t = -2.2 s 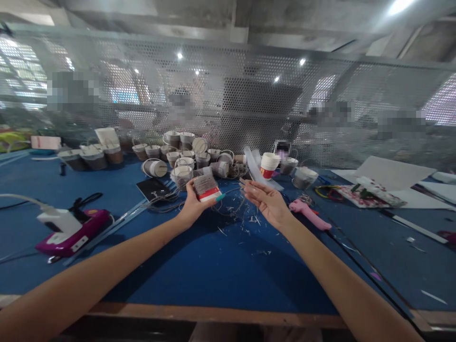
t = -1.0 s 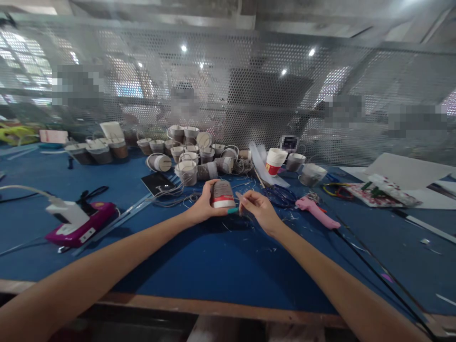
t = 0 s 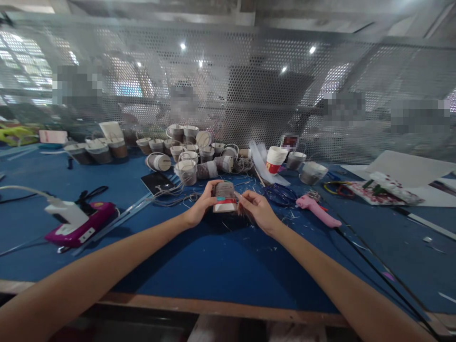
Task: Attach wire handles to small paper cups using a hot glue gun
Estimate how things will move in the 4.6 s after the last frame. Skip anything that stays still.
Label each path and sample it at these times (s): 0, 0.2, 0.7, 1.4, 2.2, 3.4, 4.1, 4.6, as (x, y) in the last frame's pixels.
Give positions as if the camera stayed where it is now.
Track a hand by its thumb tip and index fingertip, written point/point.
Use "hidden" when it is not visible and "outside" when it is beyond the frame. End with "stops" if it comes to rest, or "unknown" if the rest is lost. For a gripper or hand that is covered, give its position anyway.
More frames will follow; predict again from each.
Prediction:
left hand: (221, 199)/(222, 183) (219, 199)/(223, 183) (221, 200)/(223, 184) (223, 199)/(222, 184) (219, 201)/(223, 184) (219, 201)/(223, 184) (218, 201)/(226, 184) (208, 180)/(223, 182)

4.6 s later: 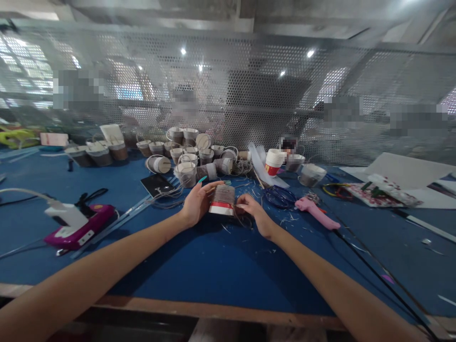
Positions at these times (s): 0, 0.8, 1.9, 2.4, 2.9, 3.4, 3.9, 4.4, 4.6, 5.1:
red and white paper cup wrapped in gray cord: (223, 199) (228, 197) (212, 181) (219, 186) (221, 189) stops
pink hot glue gun: (313, 209) (313, 209) (281, 197) (264, 190) (257, 197) (258, 197) (263, 193) (264, 192) (284, 179) (298, 206)
thin gray cord: (238, 214) (244, 207) (234, 197) hidden hidden hidden hidden hidden hidden (242, 188)
left hand: (207, 182)/(222, 184) (229, 219)/(222, 179) (216, 195)/(203, 172) (220, 200)/(211, 173) (222, 203)/(216, 176) (222, 204)/(213, 177) (221, 203)/(211, 177) (222, 203)/(212, 177) (222, 203)/(213, 176) (222, 203)/(215, 176)
right hand: (238, 204)/(239, 206) (251, 200)/(241, 187) unknown

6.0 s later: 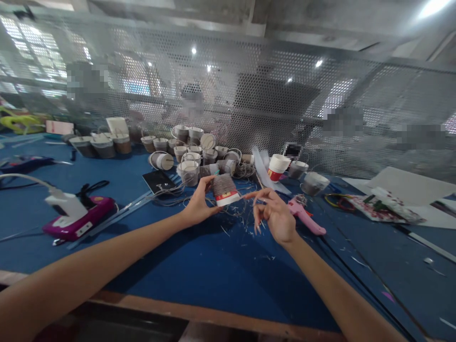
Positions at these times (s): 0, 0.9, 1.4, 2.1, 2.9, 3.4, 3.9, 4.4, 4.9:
red and white paper cup wrapped in gray cord: (225, 190) (227, 191) (232, 204) (224, 194) (219, 186) stops
pink hot glue gun: (303, 215) (303, 215) (303, 215) (303, 215) (296, 205) (290, 185) (262, 200) (259, 202) (265, 198)
thin gray cord: (247, 199) (249, 204) (249, 215) (242, 208) (235, 203) hidden hidden hidden hidden
left hand: (224, 206)/(217, 178) (225, 211)/(217, 180) (227, 225)/(229, 186) (224, 209)/(224, 180) (222, 201)/(212, 171) (222, 204)/(215, 175) (220, 204)/(214, 176) (222, 203)/(217, 177) (221, 202)/(213, 175)
right hand: (265, 200)/(261, 201) (251, 205)/(261, 192) (241, 220)/(253, 186) (246, 218)/(250, 201) (284, 210)/(302, 207) (277, 185)/(275, 188) (257, 208)/(253, 213) (252, 211)/(252, 215) (259, 205)/(260, 213)

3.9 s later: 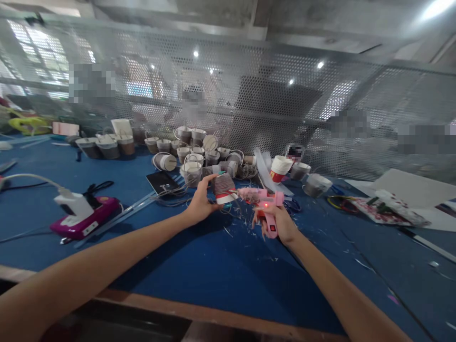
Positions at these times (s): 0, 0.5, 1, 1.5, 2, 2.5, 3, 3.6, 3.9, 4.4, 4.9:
pink hot glue gun: (265, 201) (263, 203) (268, 199) (280, 194) (297, 211) stops
thin gray cord: hidden hidden hidden (232, 208) (237, 206) (247, 198) (247, 207) (249, 203) (246, 206) (247, 206) (252, 198)
left hand: (223, 205)/(217, 177) (225, 203)/(220, 178) (223, 203)/(216, 176) (224, 202)/(216, 175) (222, 203)/(217, 175) (224, 202)/(218, 175) (227, 210)/(224, 180) (227, 209)/(224, 179) (228, 208)/(224, 181) (230, 214)/(222, 183) (229, 212)/(220, 184)
right hand: (259, 209)/(256, 214) (255, 212)/(255, 216) (262, 206)/(263, 214) (274, 202)/(277, 203) (253, 215)/(247, 203) (260, 203)/(260, 203) (256, 211)/(252, 209) (260, 203)/(257, 208) (252, 207)/(249, 211) (255, 209)/(253, 218) (283, 198)/(278, 202)

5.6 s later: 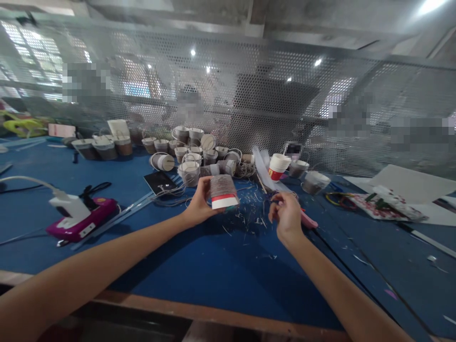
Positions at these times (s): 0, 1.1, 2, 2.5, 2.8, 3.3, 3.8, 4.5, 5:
red and white paper cup wrapped in gray cord: (224, 192) (222, 187) (225, 191) (228, 192) (233, 204) (235, 203) (221, 183) (220, 185) (223, 187)
pink hot glue gun: (306, 218) (306, 218) (306, 218) (306, 218) (306, 218) (306, 218) (288, 203) (277, 191) (261, 200)
thin gray cord: (252, 198) (236, 205) (244, 197) (253, 193) hidden hidden hidden hidden hidden
left hand: (227, 210)/(215, 181) (225, 203)/(214, 179) (224, 206)/(218, 179) (227, 210)/(220, 181) (228, 224)/(229, 187) (226, 214)/(231, 184) (217, 196)/(209, 171) (215, 198)/(212, 173) (217, 198)/(216, 175)
right hand: (281, 190)/(278, 198) (251, 227)/(245, 214) (261, 213)/(257, 208) (268, 199)/(271, 191) (239, 221)/(250, 183) (236, 223)/(249, 183) (280, 213)/(292, 203) (265, 196)/(262, 199) (253, 210)/(258, 214)

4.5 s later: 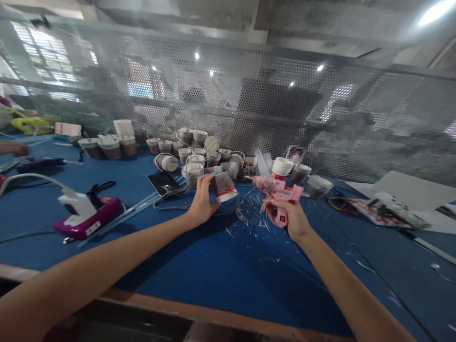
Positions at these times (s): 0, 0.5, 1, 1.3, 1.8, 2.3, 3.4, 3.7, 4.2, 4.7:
red and white paper cup wrapped in gray cord: (224, 187) (227, 189) (227, 191) (228, 192) (228, 192) (227, 190) (229, 188) (230, 186) (230, 188) (234, 198)
pink hot glue gun: (281, 194) (266, 202) (263, 204) (262, 205) (260, 206) (265, 203) (274, 197) (293, 193) (303, 214) (303, 214)
thin gray cord: hidden hidden hidden hidden hidden hidden (237, 207) (239, 205) (243, 206) (258, 200)
left hand: (218, 200)/(217, 175) (221, 200)/(221, 177) (224, 201)/(225, 178) (224, 201)/(225, 178) (222, 203)/(225, 179) (221, 201)/(222, 178) (223, 201)/(219, 176) (225, 202)/(220, 173) (227, 204)/(221, 174) (228, 213)/(228, 182)
right hand: (269, 199)/(266, 201) (258, 213)/(262, 217) (255, 216)/(261, 219) (254, 217)/(259, 221) (253, 218)/(259, 223) (256, 215)/(262, 221) (265, 207)/(272, 218) (293, 206)/(303, 198) (253, 205)/(253, 206) (283, 187)/(277, 197)

